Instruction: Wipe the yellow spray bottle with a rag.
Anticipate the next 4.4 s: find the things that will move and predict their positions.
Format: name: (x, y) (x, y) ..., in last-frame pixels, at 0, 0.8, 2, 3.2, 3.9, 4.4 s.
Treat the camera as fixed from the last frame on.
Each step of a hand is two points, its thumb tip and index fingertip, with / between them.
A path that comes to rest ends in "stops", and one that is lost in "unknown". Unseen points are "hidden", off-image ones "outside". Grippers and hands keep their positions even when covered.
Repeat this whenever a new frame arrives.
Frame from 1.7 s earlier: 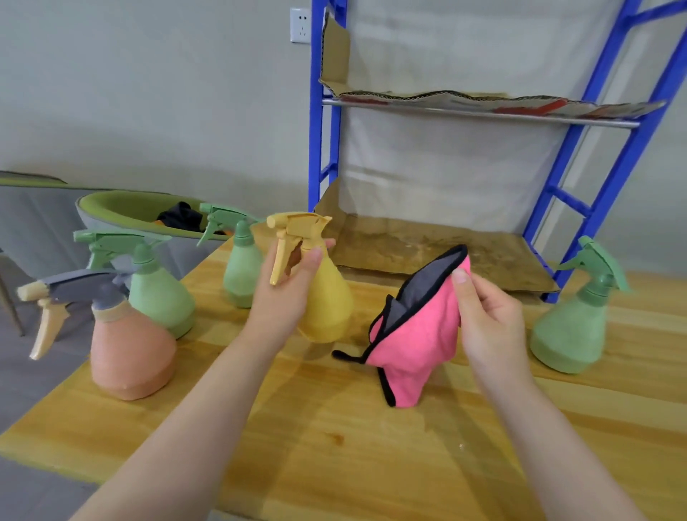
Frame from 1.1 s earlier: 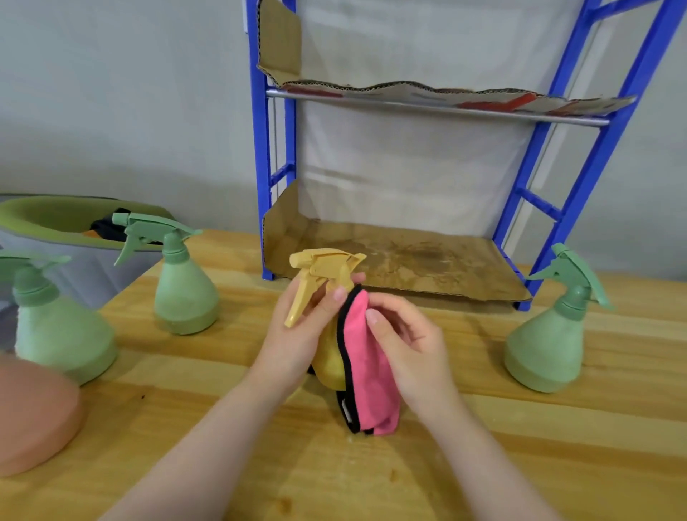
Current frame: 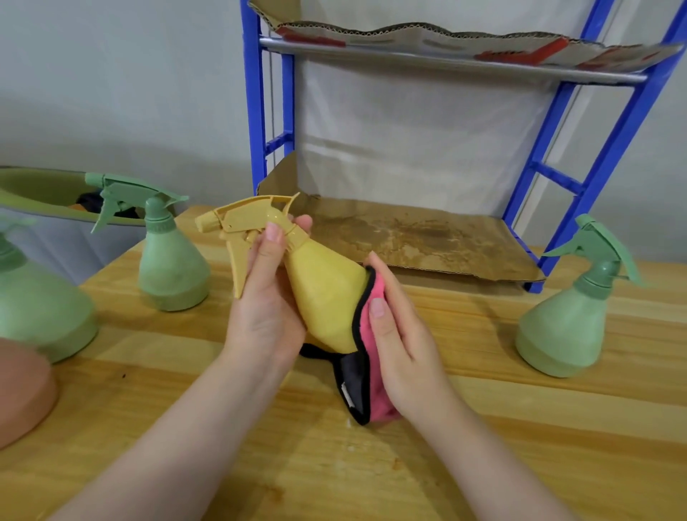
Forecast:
yellow spray bottle: (316, 279) (354, 328) (353, 345) (318, 277) (348, 329) (367, 317)
pink and grey rag: (367, 349) (385, 346) (385, 356) (369, 324) (381, 345) (390, 336)
left hand: (277, 226)/(288, 214) (368, 273)/(383, 259) (366, 269)/(393, 261) (273, 223)/(291, 215) (359, 265)/(385, 260) (382, 283)/(390, 269)
right hand: (374, 297)/(372, 253) (372, 296)/(356, 287) (368, 305)/(347, 285) (352, 317)/(381, 257) (366, 306)/(350, 287) (365, 306)/(372, 276)

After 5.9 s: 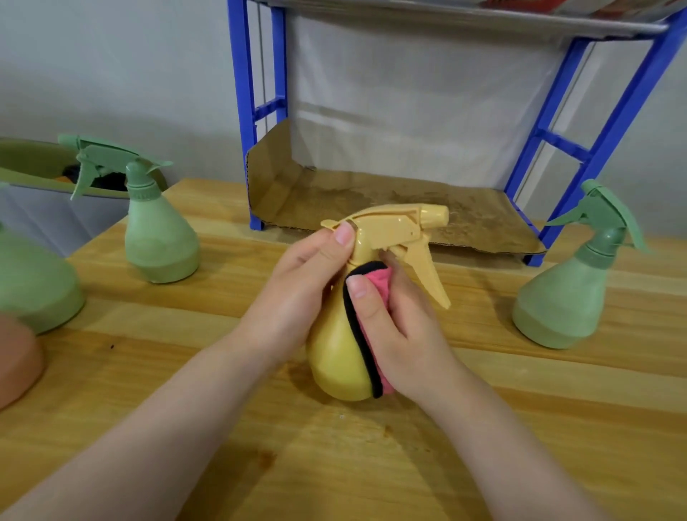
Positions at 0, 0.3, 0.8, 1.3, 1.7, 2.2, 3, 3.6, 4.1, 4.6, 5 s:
yellow spray bottle: (341, 312) (344, 308) (343, 292) (326, 259) (307, 244) (338, 287) (343, 282) (314, 242) (351, 272) (368, 266) (371, 280)
pink and grey rag: (371, 328) (376, 308) (367, 308) (370, 303) (364, 309) (379, 319) (389, 309) (415, 270) (389, 313) (416, 333) (406, 332)
left hand: (351, 220)/(371, 249) (375, 235)/(380, 254) (367, 254)/(380, 224) (324, 215)/(328, 202) (254, 187)/(280, 174) (334, 217)/(368, 214) (340, 214)/(361, 202) (337, 236)/(317, 222) (376, 270)/(355, 252) (373, 274)/(364, 250) (378, 279)/(373, 266)
right hand: (351, 275)/(334, 263) (354, 264)/(353, 267) (338, 278)/(354, 231) (346, 281)/(359, 238) (349, 289)/(369, 229) (364, 269)/(337, 261) (396, 240)/(371, 220) (492, 205)/(452, 180) (381, 253)/(390, 252) (430, 226)/(433, 289) (405, 237)/(411, 251)

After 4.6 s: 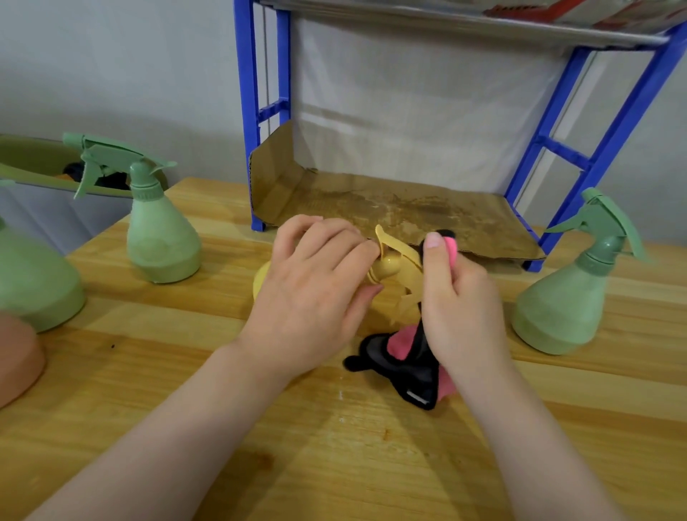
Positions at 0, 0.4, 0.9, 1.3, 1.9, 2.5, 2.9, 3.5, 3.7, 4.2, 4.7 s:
yellow spray bottle: (370, 271) (373, 284) (371, 274) (348, 276) (358, 292) (357, 294) (354, 293) (362, 304) (368, 342) (346, 279) (346, 256)
pink and grey rag: (416, 338) (408, 337) (429, 334) (393, 311) (406, 330) (409, 331) (404, 349) (429, 343) (434, 355) (426, 334) (394, 329)
left hand: (375, 279)/(366, 255) (380, 284)/(375, 270) (390, 279)/(373, 257) (383, 257)/(362, 241) (386, 257)/(372, 241) (379, 253)/(370, 241) (368, 245)/(373, 233) (362, 275)/(381, 263) (379, 299)/(411, 298) (358, 248)/(375, 235) (366, 261)/(347, 231)
right hand: (432, 233)/(435, 295) (408, 243)/(413, 257) (482, 228)/(443, 275) (407, 250)/(405, 256) (411, 245)/(409, 288) (399, 247)/(409, 295) (405, 243)/(391, 281) (452, 240)/(436, 295) (450, 240)/(423, 303) (466, 224)/(430, 249) (401, 247)/(396, 209)

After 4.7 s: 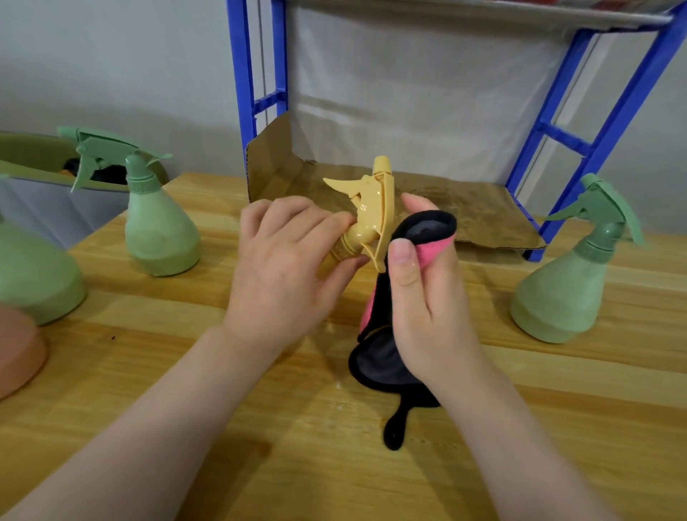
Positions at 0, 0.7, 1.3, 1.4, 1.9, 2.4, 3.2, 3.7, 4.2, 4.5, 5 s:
yellow spray bottle: (341, 245) (353, 257) (347, 261) (358, 270) (375, 285) (346, 266) (337, 258) (331, 251) (332, 251) (329, 249) (340, 240)
pink and grey rag: (389, 317) (392, 308) (382, 309) (384, 313) (405, 312) (381, 311) (374, 321) (372, 314) (383, 314) (382, 309) (426, 314)
left hand: (361, 250)/(342, 220) (363, 260)/(350, 232) (336, 266)/(349, 251) (341, 271)/(356, 256) (398, 287)/(380, 270) (368, 266)/(376, 238) (351, 261)/(357, 233) (363, 250)/(354, 222) (369, 247)/(353, 223) (366, 245)/(350, 217) (359, 211)/(361, 204)
right hand: (394, 233)/(390, 197) (459, 221)/(381, 207) (381, 239)/(394, 265) (388, 239)/(394, 284) (420, 223)/(409, 245) (386, 241)/(395, 246) (368, 253)/(379, 249) (389, 240)/(382, 224) (394, 234)/(383, 222) (397, 238)/(387, 220) (443, 214)/(437, 226)

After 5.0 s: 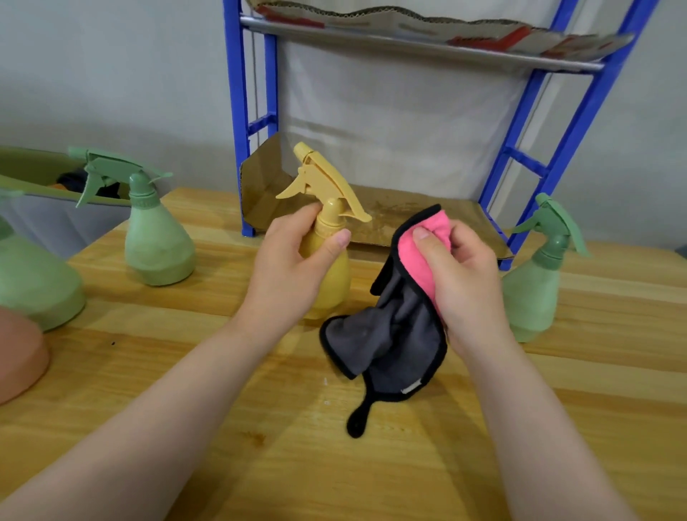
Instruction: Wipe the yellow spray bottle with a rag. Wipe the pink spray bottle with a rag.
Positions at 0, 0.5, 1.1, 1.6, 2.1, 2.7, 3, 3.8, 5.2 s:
yellow spray bottle: (327, 249) (431, 260) (476, 277) (467, 270) stops
pink and grey rag: (403, 314) (526, 378) (542, 396) (534, 388) (324, 355) (223, 376) (236, 385) (377, 293) (337, 322)
pink spray bottle: (17, 352) (17, 352) (17, 352) (17, 352) (17, 352) outside (8, 312) (282, 272) (333, 283)
left hand: (344, 224)/(345, 218) (449, 228)/(443, 230) (497, 250)/(485, 249) (439, 280)/(426, 246) (37, 332)/(46, 322) outside outside (269, 224)/(285, 231) (320, 241)/(341, 248)
right hand: (416, 227)/(411, 237) (559, 296)/(550, 320) (598, 337)/(571, 351) (551, 317)/(525, 337) (325, 267)/(302, 272) (204, 340)/(202, 293) (230, 314)/(229, 291) (422, 245)/(417, 205) (304, 304)/(327, 268)

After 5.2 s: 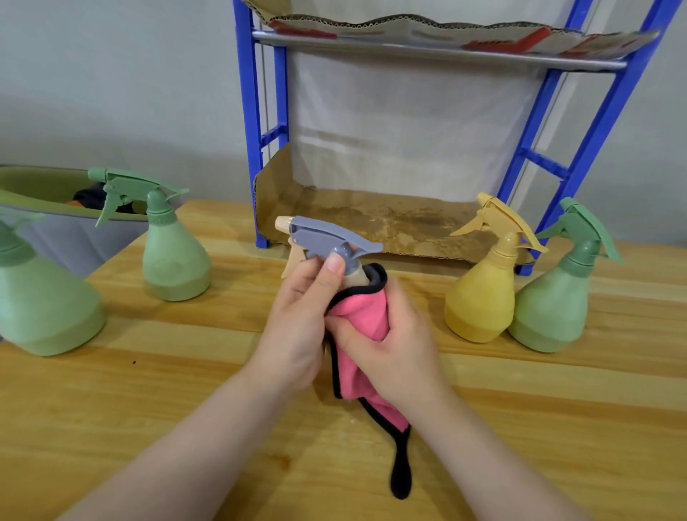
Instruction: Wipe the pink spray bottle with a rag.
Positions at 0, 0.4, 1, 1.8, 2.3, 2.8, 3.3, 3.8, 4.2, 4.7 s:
pink and grey rag: (361, 338) (364, 338) (369, 350) (374, 378) (363, 345) (369, 346) (373, 352) (375, 367) (370, 370) (366, 346)
pink spray bottle: (352, 295) (306, 264) (349, 305) (367, 308) (337, 284) (304, 266) (326, 281) (367, 300) (372, 301) (326, 275)
left hand: (342, 256)/(363, 262) (244, 213)/(280, 200) (349, 260)/(383, 258) (405, 307)/(399, 261) (348, 270)/(351, 254) (255, 223)/(273, 212) (303, 237)/(332, 227) (380, 290)/(393, 269) (378, 286)/(379, 271) (296, 235)/(313, 224)
right hand: (326, 321)/(349, 283) (331, 323)/(352, 264) (333, 324)/(342, 278) (358, 291)/(370, 278) (335, 315)/(355, 284) (341, 319)/(355, 268) (341, 330)/(348, 279) (348, 309)/(350, 279) (351, 300)/(364, 275) (336, 317)/(350, 273)

